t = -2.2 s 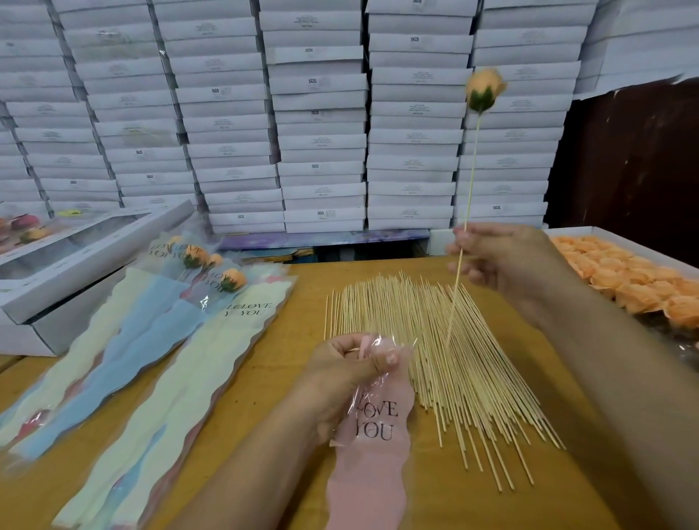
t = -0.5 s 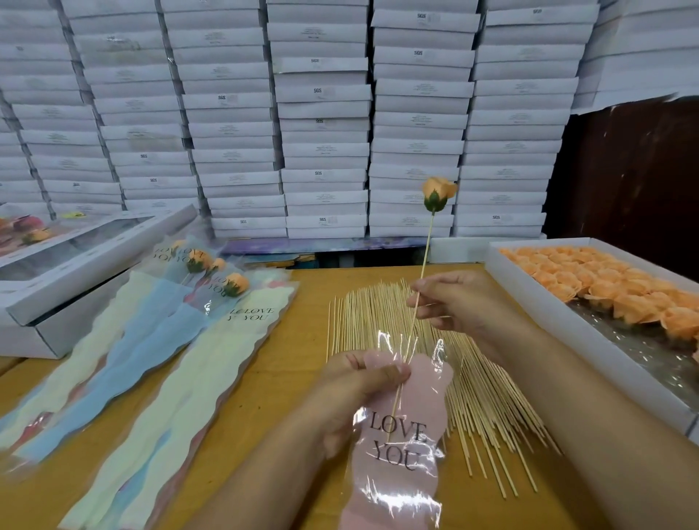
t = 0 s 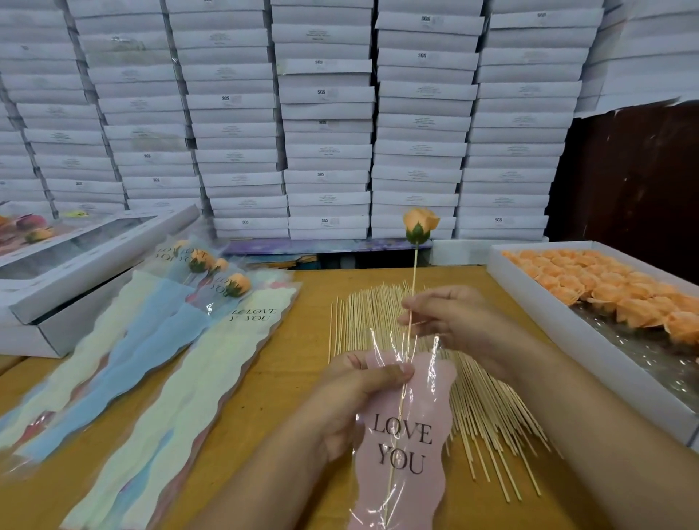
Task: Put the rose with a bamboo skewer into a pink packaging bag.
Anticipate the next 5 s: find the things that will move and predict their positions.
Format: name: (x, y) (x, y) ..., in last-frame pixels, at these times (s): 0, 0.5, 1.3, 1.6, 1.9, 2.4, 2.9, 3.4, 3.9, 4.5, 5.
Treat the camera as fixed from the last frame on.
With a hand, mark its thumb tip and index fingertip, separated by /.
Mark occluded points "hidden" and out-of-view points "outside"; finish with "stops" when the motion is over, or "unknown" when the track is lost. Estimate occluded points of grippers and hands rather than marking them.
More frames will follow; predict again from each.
orange rose on a bamboo skewer: (418, 226) (402, 271) (408, 302) (408, 309) (401, 334) (396, 346) (387, 383) (369, 413) (352, 374) (419, 300) (420, 299)
pink LOVE YOU packaging bag: (400, 472) (391, 472) (396, 470) (396, 472) (395, 471) (381, 470) (371, 472) (359, 477) (383, 457) (415, 419) (409, 413)
left hand: (419, 377)/(406, 370) (412, 375)/(399, 373) (419, 380)/(413, 377) (423, 381)/(394, 364) (411, 378)/(408, 375) (411, 356)/(410, 369) (406, 350)/(405, 369) (396, 352)/(396, 375) (355, 313)/(364, 314) (417, 389)/(420, 390) (417, 372)/(406, 387)
right hand: (403, 301)/(397, 311) (395, 331)/(390, 341) (399, 332)/(400, 346) (410, 306)/(417, 283) (411, 319)/(407, 313) (408, 319)/(398, 332) (389, 332)/(383, 364) (379, 348)/(378, 396) (373, 421)/(372, 393) (403, 342)/(404, 329) (404, 356)/(399, 344)

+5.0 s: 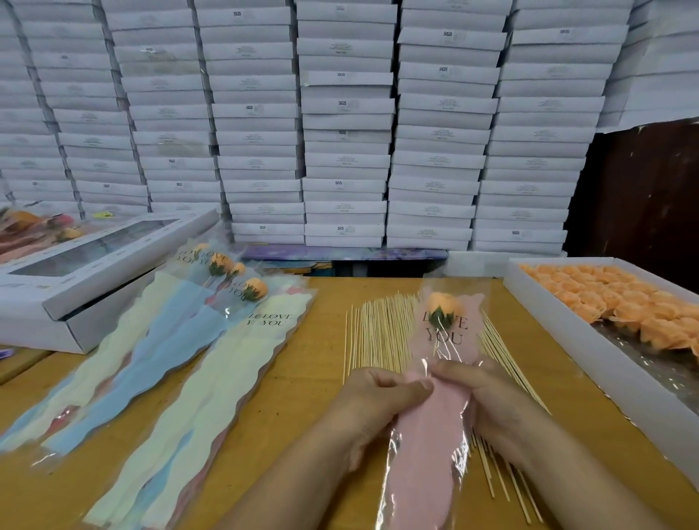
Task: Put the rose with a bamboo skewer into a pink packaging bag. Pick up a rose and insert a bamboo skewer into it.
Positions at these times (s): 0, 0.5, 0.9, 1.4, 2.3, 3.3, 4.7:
orange rose on a bamboo skewer: (442, 311) (438, 289) (472, 274) (478, 260) (185, 254) stops
pink LOVE YOU packaging bag: (429, 426) (441, 407) (453, 394) (451, 378) (153, 324) (141, 337) (141, 337)
left hand: (435, 384)/(424, 399) (443, 396)/(441, 401) (446, 411)/(447, 414) (438, 414)/(434, 408) (145, 348)/(132, 317) (320, 311)/(310, 290) unknown
right hand: (422, 368)/(417, 355) (431, 358)/(420, 349) (449, 343)/(444, 335) (441, 348)/(437, 343) (453, 335)/(436, 334) (451, 339)/(434, 335) unknown

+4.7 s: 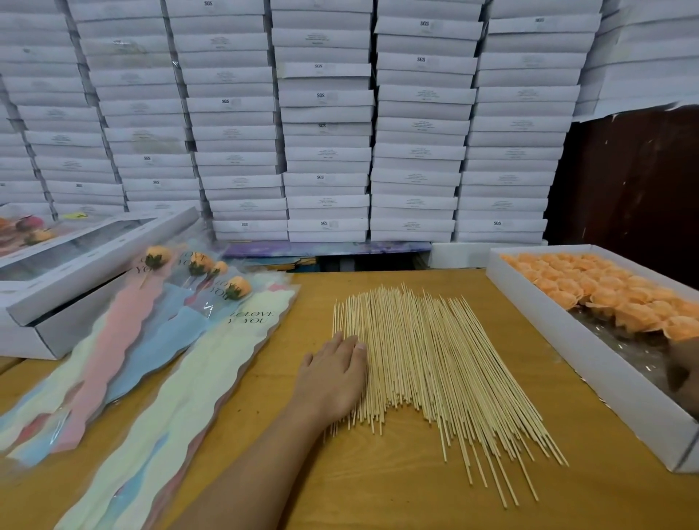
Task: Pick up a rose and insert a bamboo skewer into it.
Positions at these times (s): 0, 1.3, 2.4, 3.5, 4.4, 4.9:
orange rose head: hidden hidden (343, 317) (332, 308) (278, 300) (279, 300)
bamboo skewer: hidden hidden hidden (459, 341) (414, 351) (415, 353)

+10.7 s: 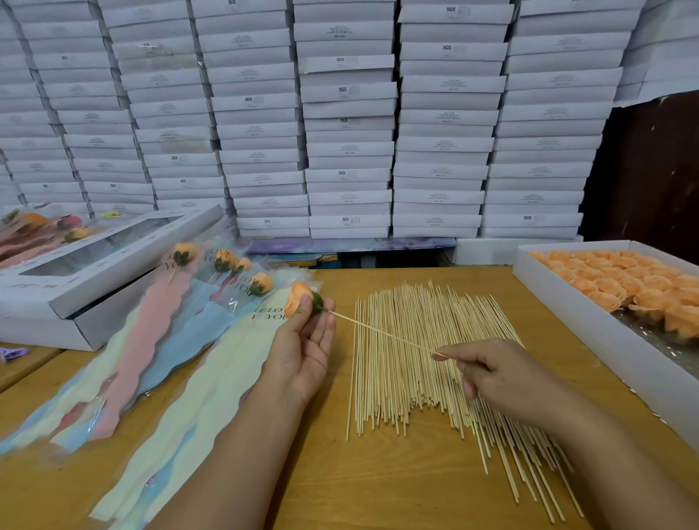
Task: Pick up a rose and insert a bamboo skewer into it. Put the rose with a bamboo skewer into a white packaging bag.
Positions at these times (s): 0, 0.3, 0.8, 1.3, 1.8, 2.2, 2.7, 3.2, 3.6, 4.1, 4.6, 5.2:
orange rose head: (303, 299) (302, 299) (306, 300) (306, 303) (305, 308) (308, 306) (309, 306) (331, 307) (386, 247) (412, 225) (416, 220) (408, 229)
bamboo skewer: (442, 355) (442, 355) (444, 356) (446, 359) (444, 357) (447, 359) (446, 362) (422, 415) (440, 381) (449, 375) (450, 372) (440, 376)
white LOVE YOU packaging bag: (217, 381) (217, 381) (217, 381) (217, 381) (217, 381) (217, 381) (217, 381) (217, 381) (217, 381) (202, 377) (246, 370) (346, 426)
left hand: (315, 300)/(319, 298) (314, 300)/(318, 298) (317, 301)/(323, 298) (320, 305)/(326, 303) (320, 308)/(325, 305) (322, 311)/(327, 306) (324, 310)/(329, 305) (342, 308)/(352, 310) (330, 320)/(319, 312) (263, 345)/(261, 350) (278, 353)/(260, 331) (385, 397)/(363, 341)
right hand: (458, 356)/(427, 349) (457, 356)/(426, 350) (455, 358)/(425, 349) (442, 356)/(443, 371) (431, 358)/(442, 367) (439, 357)/(445, 373) (443, 355)/(441, 382) (419, 427)/(410, 428) (431, 386)/(418, 379) (438, 369)/(424, 358) (438, 364)/(426, 356) (430, 372)/(414, 362)

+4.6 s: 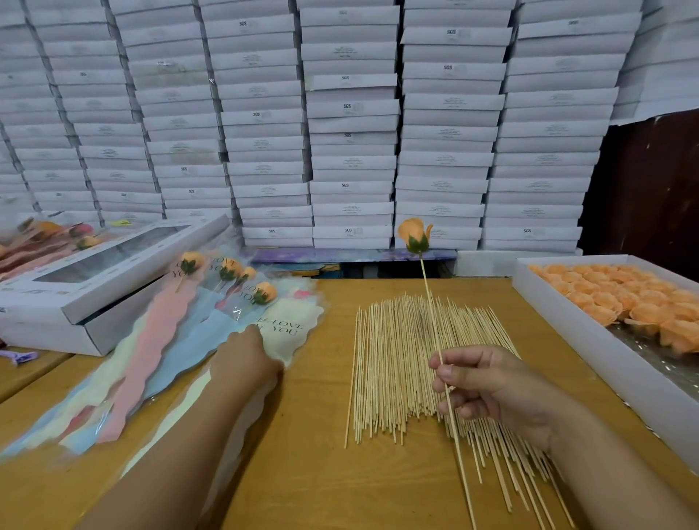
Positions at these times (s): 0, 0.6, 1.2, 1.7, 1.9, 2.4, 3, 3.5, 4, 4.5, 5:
orange rose head: (414, 235) (406, 244) (360, 266) (416, 238) (414, 243) (423, 237) (500, 88) (477, 150) (451, 184) (449, 209) (443, 252)
bamboo skewer: (446, 382) (436, 386) (424, 389) (445, 386) (442, 388) (448, 377) (470, 225) (451, 278) (430, 311) (435, 335) (426, 385)
white LOVE YOU packaging bag: (249, 377) (344, 432) (400, 452) (411, 467) (402, 470) (390, 471) (389, 474) (401, 474) (418, 480) (419, 491) (418, 484)
left hand: (280, 361)/(263, 339) (382, 406)/(363, 350) (398, 344)/(398, 350) (395, 351)/(402, 365) (393, 360)/(401, 373) (416, 380)/(399, 363) (418, 383)/(400, 366) (405, 366)/(405, 367) (422, 393)/(418, 378) (437, 414)/(434, 401) (434, 399)/(421, 394)
right hand: (434, 375)/(422, 366) (426, 382)/(411, 372) (417, 401)/(406, 396) (433, 371)/(421, 367) (430, 372)/(418, 364) (435, 366)/(426, 360) (461, 234)/(457, 232) (441, 284)/(438, 282) (420, 307)/(419, 303) (426, 292)/(420, 300) (421, 311)/(414, 324)

